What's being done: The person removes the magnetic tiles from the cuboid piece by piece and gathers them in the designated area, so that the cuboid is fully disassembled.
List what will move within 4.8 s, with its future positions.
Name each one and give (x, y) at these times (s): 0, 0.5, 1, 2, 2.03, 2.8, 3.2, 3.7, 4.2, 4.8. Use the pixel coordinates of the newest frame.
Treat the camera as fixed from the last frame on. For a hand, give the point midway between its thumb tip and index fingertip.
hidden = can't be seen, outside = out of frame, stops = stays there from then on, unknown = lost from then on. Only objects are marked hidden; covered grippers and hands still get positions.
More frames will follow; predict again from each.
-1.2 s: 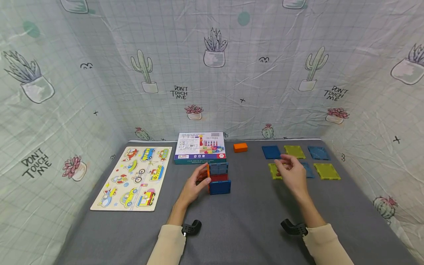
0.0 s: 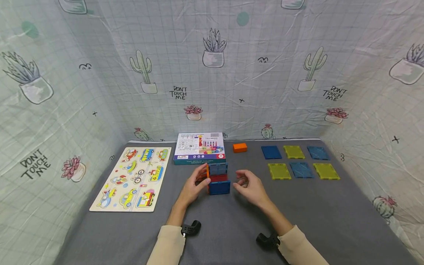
dark blue square magnetic tile: (219, 188) (219, 188) (219, 188) (221, 191) (221, 191) (222, 189) (221, 186) (230, 181) (246, 177) (266, 181)
right hand: (234, 179) (226, 187) (226, 190) (226, 192) (226, 193) (228, 191) (228, 187) (237, 182) (254, 178) (275, 180)

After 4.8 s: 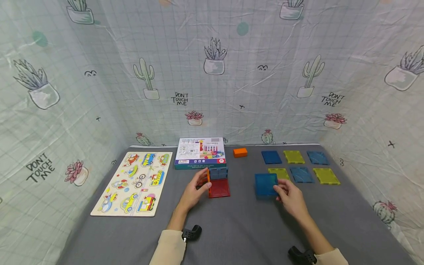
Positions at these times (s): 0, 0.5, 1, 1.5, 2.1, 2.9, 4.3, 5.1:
dark blue square magnetic tile: (266, 185) (278, 192) (286, 197) stops
right hand: (275, 184) (287, 192) (296, 198) (297, 200) (297, 201) (298, 199) (261, 166) (233, 172)

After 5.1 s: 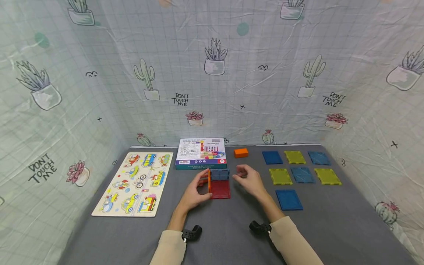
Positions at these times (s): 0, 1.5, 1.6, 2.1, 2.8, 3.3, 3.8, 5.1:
light blue translucent magnetic tile: (220, 174) (223, 171) (223, 170) (224, 170) (230, 165) (236, 164) (255, 163) (312, 184)
right hand: (234, 173) (228, 174) (229, 174) (231, 172) (235, 168) (244, 165) (265, 164) (324, 185)

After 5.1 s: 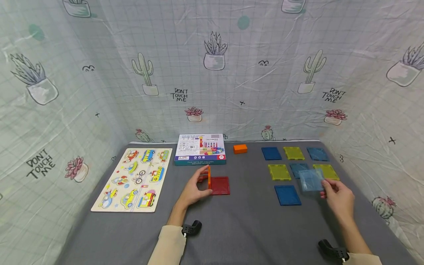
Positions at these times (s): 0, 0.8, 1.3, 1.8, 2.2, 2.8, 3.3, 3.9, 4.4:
light blue translucent magnetic tile: (311, 180) (315, 194) stops
right hand: (323, 181) (328, 194) (327, 195) (326, 195) (326, 195) (320, 179) (297, 167) (267, 165) (248, 168)

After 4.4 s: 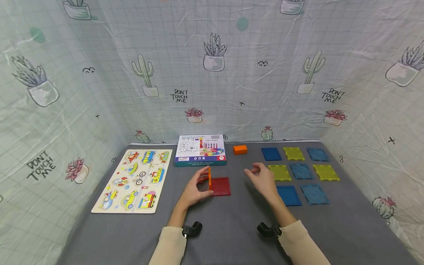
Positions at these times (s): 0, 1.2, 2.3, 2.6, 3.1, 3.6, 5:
red square magnetic tile: (221, 186) (221, 185) (220, 184) (220, 184) (223, 183) (223, 181) (273, 165)
right hand: (248, 169) (227, 180) (224, 182) (223, 186) (226, 185) (226, 182) (280, 169)

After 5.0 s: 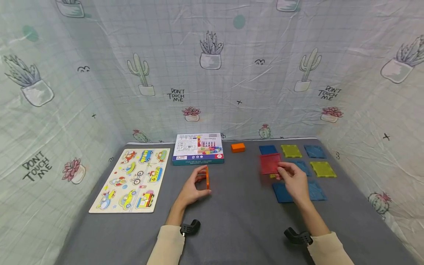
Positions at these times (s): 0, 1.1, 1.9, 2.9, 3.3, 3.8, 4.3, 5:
red square magnetic tile: (270, 163) (330, 177) (342, 188) (339, 192) stops
orange square magnetic tile: (207, 177) (207, 178) (206, 179) (212, 181) (218, 181) (229, 186) (245, 191) (254, 195)
left hand: (207, 179) (207, 179) (206, 179) (210, 178) (213, 178) (224, 181) (240, 190) (250, 196)
right hand: (277, 167) (338, 181) (354, 192) (353, 195) stops

